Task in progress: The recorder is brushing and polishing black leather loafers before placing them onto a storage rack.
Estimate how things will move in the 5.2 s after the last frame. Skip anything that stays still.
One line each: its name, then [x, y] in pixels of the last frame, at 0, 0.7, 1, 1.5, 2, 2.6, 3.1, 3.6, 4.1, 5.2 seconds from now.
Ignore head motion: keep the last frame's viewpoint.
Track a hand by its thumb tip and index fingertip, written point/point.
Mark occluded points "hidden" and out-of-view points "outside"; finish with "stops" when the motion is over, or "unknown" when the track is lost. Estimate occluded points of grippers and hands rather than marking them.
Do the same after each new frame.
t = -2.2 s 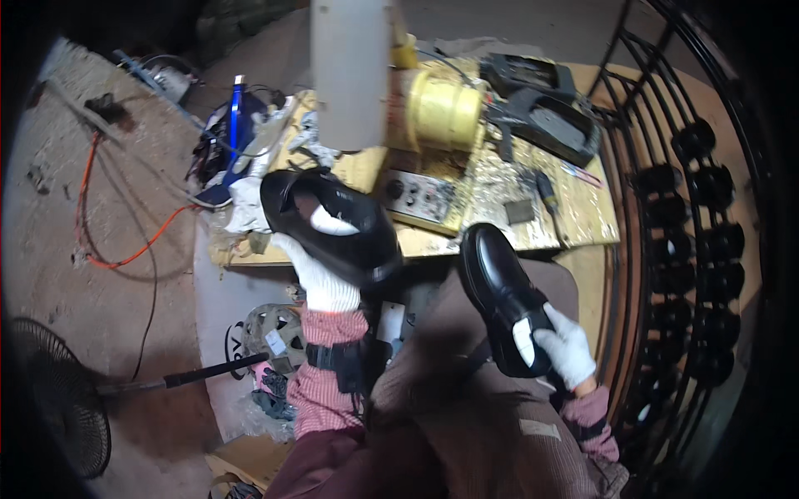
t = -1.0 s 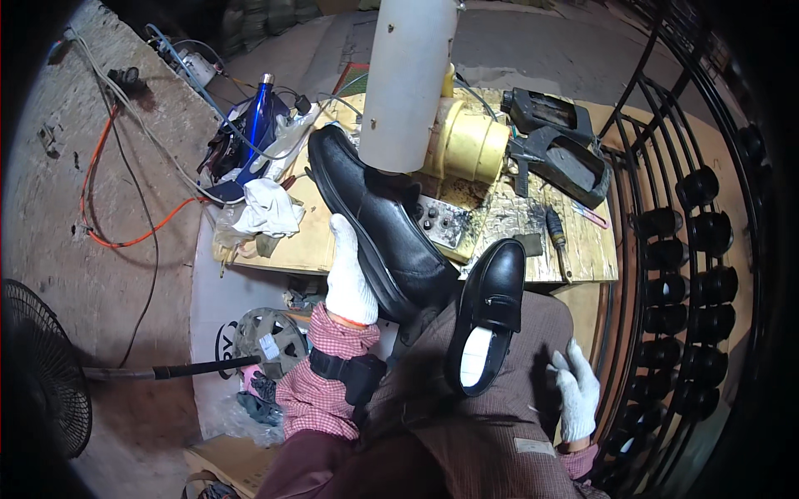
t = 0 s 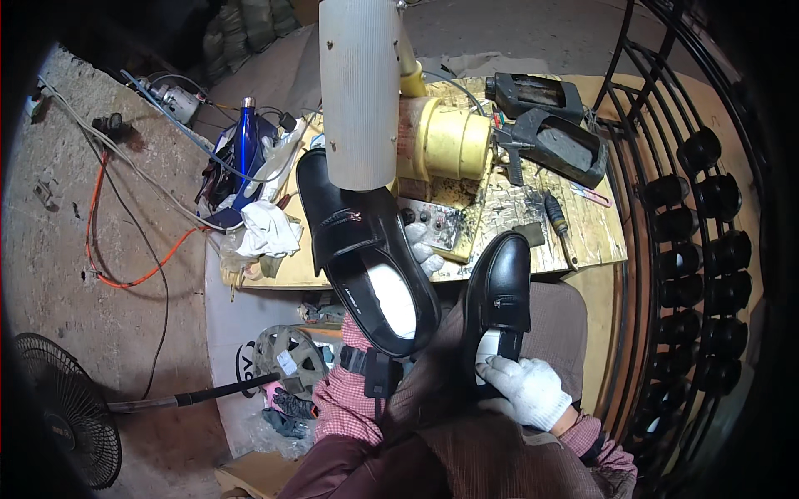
black leather loafer: [367, 256] [340, 232] [332, 239] [395, 315] [396, 318] [394, 315] [404, 330] [399, 330] [400, 330] [368, 329]
small polish brush: [558, 223] [558, 223] [558, 223] [457, 336] [456, 331] [529, 242] [573, 127] [546, 96] [471, 340] [560, 212]
left hand: [359, 247]/[396, 221] [324, 216]/[348, 196] [291, 240]/[328, 205] [419, 304]/[424, 279] [434, 322]/[437, 293] [402, 306]/[426, 288] [435, 341]/[459, 344] [431, 361]/[448, 374] [450, 356]/[459, 349] [376, 336]/[403, 335]
right hand: [485, 406]/[484, 370] [505, 392]/[497, 354] [564, 253]/[578, 216] [485, 360]/[476, 316] [488, 360]/[467, 322] [542, 278]/[547, 231] [583, 144]/[581, 119] [561, 97]/[557, 90] [501, 361]/[485, 323] [572, 240]/[574, 208]

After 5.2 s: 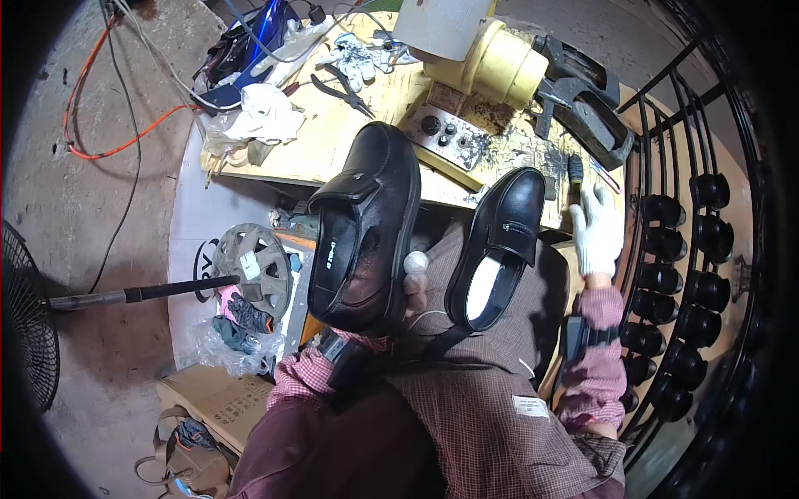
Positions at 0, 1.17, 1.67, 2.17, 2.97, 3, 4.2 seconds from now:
black leather loafer: [497, 249] [640, 478] [633, 476] [631, 472] hidden hidden hidden
black leather loafer: [365, 231] [656, 451] [647, 450] [651, 446] hidden hidden hidden
black leather loafer: hidden outside outside [608, 495] [437, 207] [432, 199] [418, 123]
black leather loafer: hidden outside outside outside [514, 289] [514, 287] [507, 281]
left hand: [368, 243]/[399, 248] [557, 303]/[564, 295] unknown
right hand: [578, 210]/[588, 181] [586, 480]/[606, 460] [627, 457]/[638, 457] [581, 473]/[578, 480] [492, 369]/[491, 326] [490, 369]/[489, 328] [516, 334]/[533, 295]

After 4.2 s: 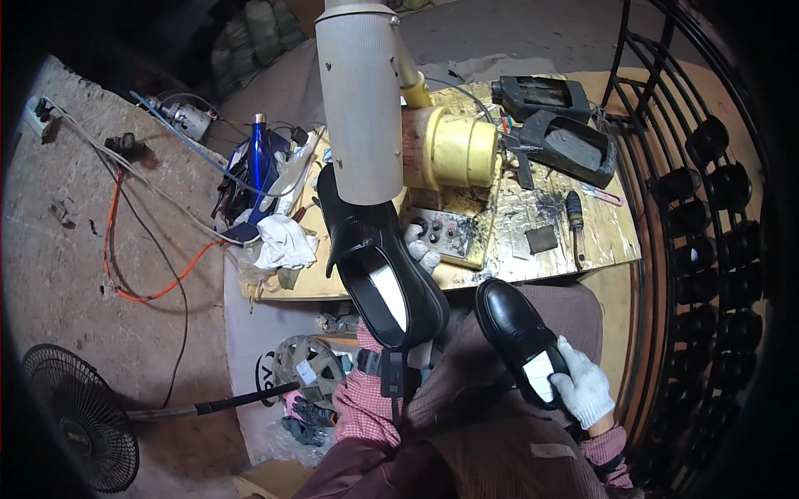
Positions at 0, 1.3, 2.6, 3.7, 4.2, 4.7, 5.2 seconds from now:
black leather loafer: [381, 262] [474, 337] [518, 325] [554, 333] [636, 345] hidden hidden
black leather loafer: [524, 343] [572, 328] [389, 295] [425, 321] [575, 355] hidden hidden
left hand: [370, 252]/[393, 224] [421, 319]/[474, 307] [335, 297]/[419, 267] [384, 320]/[463, 312] [554, 329]/[581, 341] [536, 304]/[565, 311] [539, 326]/[561, 319]
right hand: [556, 380]/[564, 340] [592, 382]/[593, 343] [510, 412]/[505, 380] [556, 426]/[560, 397] [534, 467]/[552, 443] unknown

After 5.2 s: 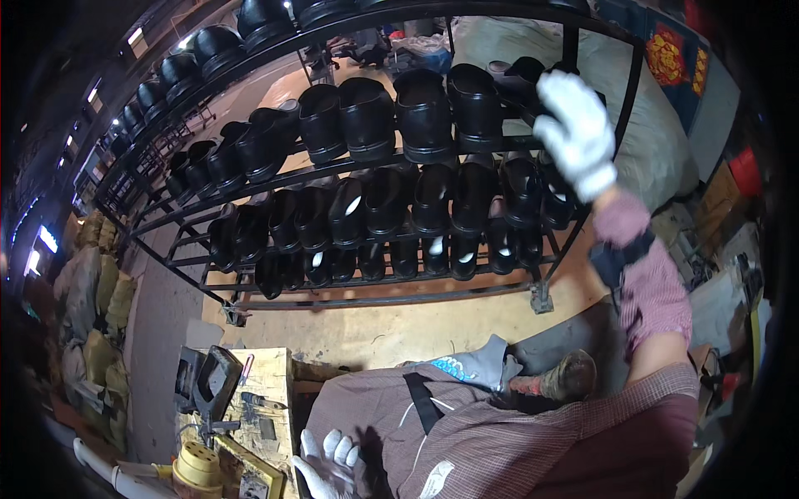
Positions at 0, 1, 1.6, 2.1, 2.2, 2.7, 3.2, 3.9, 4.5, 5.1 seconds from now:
black leather loafer: [522, 85] [290, 479] outside outside outside outside outside outside [330, 488] [323, 490]
black leather loafer: [535, 171] [278, 454] [292, 482] [276, 481] stops
small polish brush: [260, 402] [260, 402] [260, 402] [260, 402] [259, 396] [262, 387] outside outside [262, 452] [288, 472]
left hand: [295, 460]/[309, 433] outside/[317, 462] outside outside outside outside outside outside/[310, 498] outside/[329, 484] outside/[323, 484]
right hand: [545, 127]/[544, 91] [386, 495]/[358, 468] [364, 461]/[340, 452] [290, 395]/[259, 376] [288, 390]/[260, 374] [285, 385]/[270, 370] [319, 489]/[305, 491] [359, 487]/[351, 483] [286, 448]/[288, 431] [305, 463]/[300, 444]

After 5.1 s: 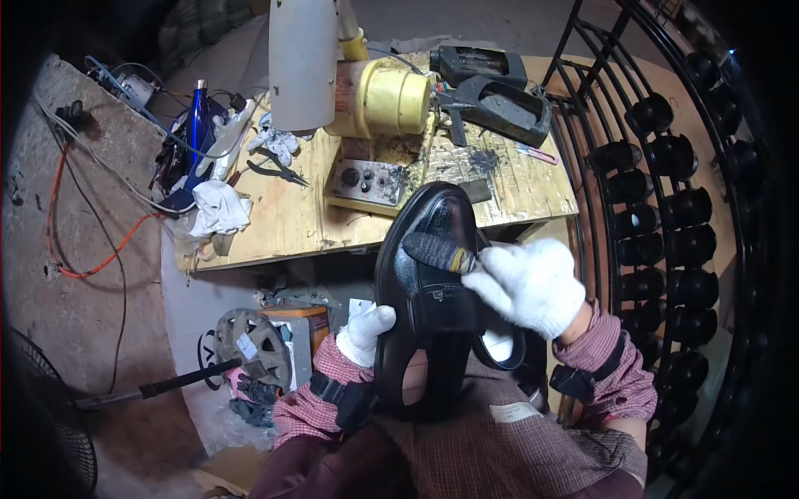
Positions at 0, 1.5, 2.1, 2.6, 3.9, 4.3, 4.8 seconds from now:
black leather loafer: [427, 299] [447, 265] stops
black leather loafer: [499, 324] [504, 245] [328, 215] [297, 210] [329, 260] [330, 290] [376, 289]
small polish brush: [454, 258] hidden [509, 192] [509, 192] [509, 192] [509, 192] [511, 174]
left hand: [389, 307]/[425, 287] [393, 256]/[391, 236] [284, 223]/[342, 202] [251, 228]/[300, 195] [328, 253]/[373, 247] [329, 274]/[373, 275] [325, 297]/[401, 297]
right hand: [473, 280]/[497, 269] [527, 297]/[524, 280] [536, 300]/[542, 270] [525, 303]/[527, 270] [445, 210]/[457, 145] [492, 260]/[466, 253] [502, 190]/[516, 155]

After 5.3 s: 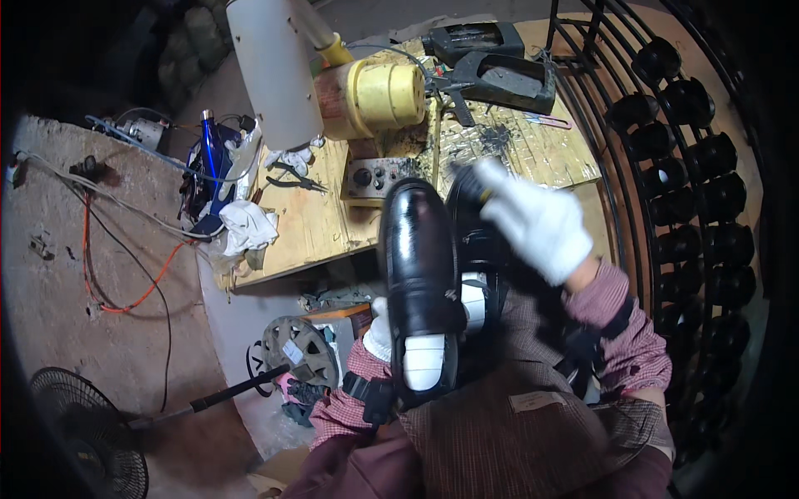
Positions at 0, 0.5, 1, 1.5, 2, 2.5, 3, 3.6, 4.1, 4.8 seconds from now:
black leather loafer: [477, 256] [477, 256] [477, 256] [477, 256] [468, 247] [510, 286] hidden hidden hidden hidden
black leather loafer: [421, 287] [373, 284] [383, 283] [325, 259] [314, 204] [379, 263] hidden hidden hidden hidden
small polish brush: [481, 193] [425, 333] [425, 332] [514, 147] stops
left hand: [369, 299]/[458, 293] [372, 284]/[444, 283] [387, 284]/[438, 286] [336, 247]/[375, 232] [282, 213]/[316, 185] [357, 269]/[396, 245] [598, 281]/[615, 293] [474, 222]/[519, 224] [467, 265]/[508, 258] [296, 245]/[344, 199]
right hand: [487, 208]/[475, 162] [451, 345]/[426, 303] [450, 339]/[422, 299] [527, 163]/[529, 133] [519, 355]/[494, 329] [545, 422]/[543, 375] outside/[632, 493] unknown

